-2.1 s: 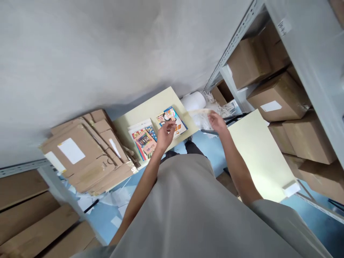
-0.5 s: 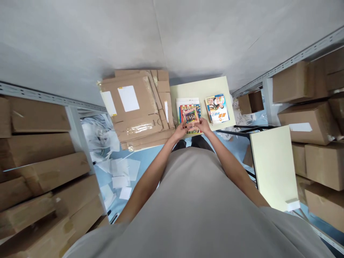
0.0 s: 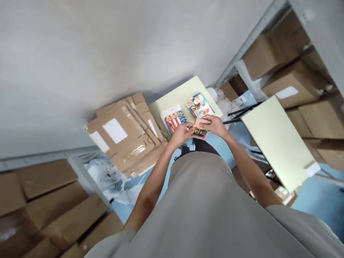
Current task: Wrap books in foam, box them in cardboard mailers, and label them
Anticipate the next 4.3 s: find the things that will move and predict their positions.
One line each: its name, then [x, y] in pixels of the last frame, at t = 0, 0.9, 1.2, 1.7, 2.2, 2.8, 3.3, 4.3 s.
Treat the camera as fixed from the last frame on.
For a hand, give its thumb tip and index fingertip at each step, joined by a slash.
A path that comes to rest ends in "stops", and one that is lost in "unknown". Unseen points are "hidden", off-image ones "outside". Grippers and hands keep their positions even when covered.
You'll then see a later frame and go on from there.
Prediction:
small pink book: [200, 128] [329, 124] outside outside outside outside outside outside
left hand: [195, 128]/[195, 129] [298, 122]/[286, 117] [315, 122]/[301, 116] [325, 122]/[309, 119] [327, 117]/[312, 116] [337, 117]/[318, 117] [335, 121]/[318, 120] [336, 122]/[325, 119]
right hand: [200, 125]/[201, 123] [307, 130]/[301, 129] [314, 126]/[310, 124] [339, 125]/[320, 124] [343, 125]/[331, 120] outside/[339, 126] outside/[330, 123] outside/[332, 119]

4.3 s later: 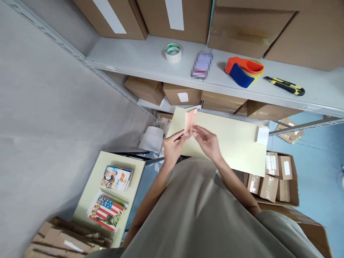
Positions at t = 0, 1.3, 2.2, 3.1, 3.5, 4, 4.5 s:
small pink book: [190, 122] [194, 126] [196, 126] [193, 135] [191, 131] [188, 135] [184, 136]
left hand: [189, 133]/[188, 130] [185, 129]/[183, 123] [187, 131]/[185, 123] [180, 131]/[182, 135] [179, 134]/[183, 132] [180, 130]/[177, 141] [178, 138]/[177, 135]
right hand: [192, 133]/[192, 126] [201, 126]/[198, 132] [201, 129]/[197, 132] [202, 132]/[195, 131] [202, 134]/[197, 129] [197, 131]/[198, 141] [189, 138]/[190, 136]

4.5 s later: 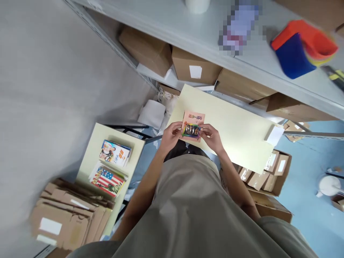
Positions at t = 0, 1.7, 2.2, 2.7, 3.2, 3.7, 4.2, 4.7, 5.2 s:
small pink book: [192, 126] hidden hidden hidden [189, 101] stops
white foam sheet: hidden [168, 107] [170, 107] [172, 110] [162, 111] [136, 100] [70, 87] [180, 73] [226, 133]
right hand: [198, 131]/[199, 127] [174, 116]/[176, 116] [175, 115]/[177, 116] [177, 113]/[178, 114] [169, 109]/[173, 109] [141, 96]/[150, 99] [74, 63]/[96, 70] [209, 85]/[215, 87] [280, 135]/[267, 132]

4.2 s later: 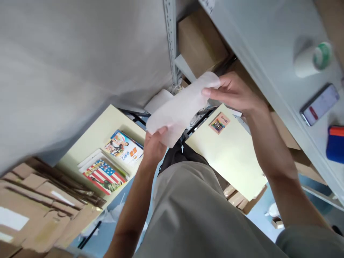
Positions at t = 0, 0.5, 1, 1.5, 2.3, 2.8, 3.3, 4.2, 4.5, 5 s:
small pink book: [219, 123] [219, 123] [219, 123] [219, 123] [219, 123] [220, 122] [229, 126] [244, 168] [244, 168] [246, 170]
white foam sheet: [180, 109] [299, 149] [248, 167] [234, 161] [232, 158] [230, 157] [230, 157] [230, 157] [230, 157] [227, 155]
left hand: [166, 125]/[168, 120] [260, 183]/[265, 167] [244, 176]/[251, 174] [232, 168]/[234, 155] [221, 158]/[223, 148] [211, 123]/[209, 119] [226, 127]/[222, 126] [236, 168]/[236, 168] [234, 161]/[233, 162] [203, 136]/[202, 134]
right hand: [201, 89]/[204, 94] [317, 170]/[306, 163] [289, 185]/[276, 175] [250, 176]/[247, 176] [235, 157]/[232, 157] [215, 131]/[214, 137] [226, 133]/[222, 134] [246, 173]/[243, 171] [247, 173]/[245, 172] [230, 157]/[228, 157]

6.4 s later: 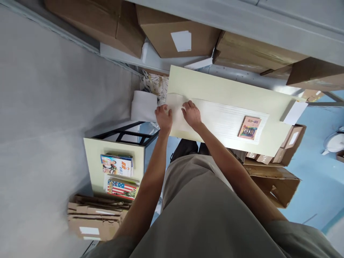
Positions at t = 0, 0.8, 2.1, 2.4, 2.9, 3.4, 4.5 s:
small pink book: [249, 128] [248, 126] [250, 127] [248, 126] [248, 127] [243, 124] [245, 126]
left hand: [170, 110]/[169, 107] [220, 127]/[220, 118] [242, 129]/[241, 129] [242, 127]/[240, 129] [239, 128]/[240, 127] [237, 128]/[237, 126] [243, 132]/[245, 129]
right hand: [185, 108]/[182, 107] [250, 134]/[254, 127] [259, 129]/[255, 130] [259, 129]/[256, 131] [257, 130]/[255, 127] [246, 127]/[242, 125] [251, 124]/[249, 127]

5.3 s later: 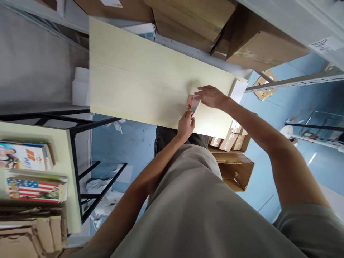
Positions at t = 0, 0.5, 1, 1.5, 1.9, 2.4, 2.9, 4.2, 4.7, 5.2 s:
small pink book: [192, 105] [180, 105] stops
white foam sheet: [145, 98] [140, 94] [143, 93] [137, 97] stops
yellow and black utility knife: hidden outside outside outside outside outside [200, 102] [170, 94] [169, 100] [169, 110]
left hand: [192, 118]/[195, 113] [172, 111]/[174, 111] [169, 116]/[167, 116] [220, 41]/[251, 32] outside [158, 104]/[163, 97] [170, 108]/[172, 102] [163, 96]/[171, 90] [164, 95]/[170, 92] [164, 94]/[171, 88]
right hand: [197, 102]/[194, 102] [179, 91]/[183, 90] [184, 91]/[182, 86] [248, 39]/[242, 18] outside outside [198, 107]/[201, 99] [169, 99]/[172, 87] [170, 107]/[171, 93] [169, 117]/[171, 102]

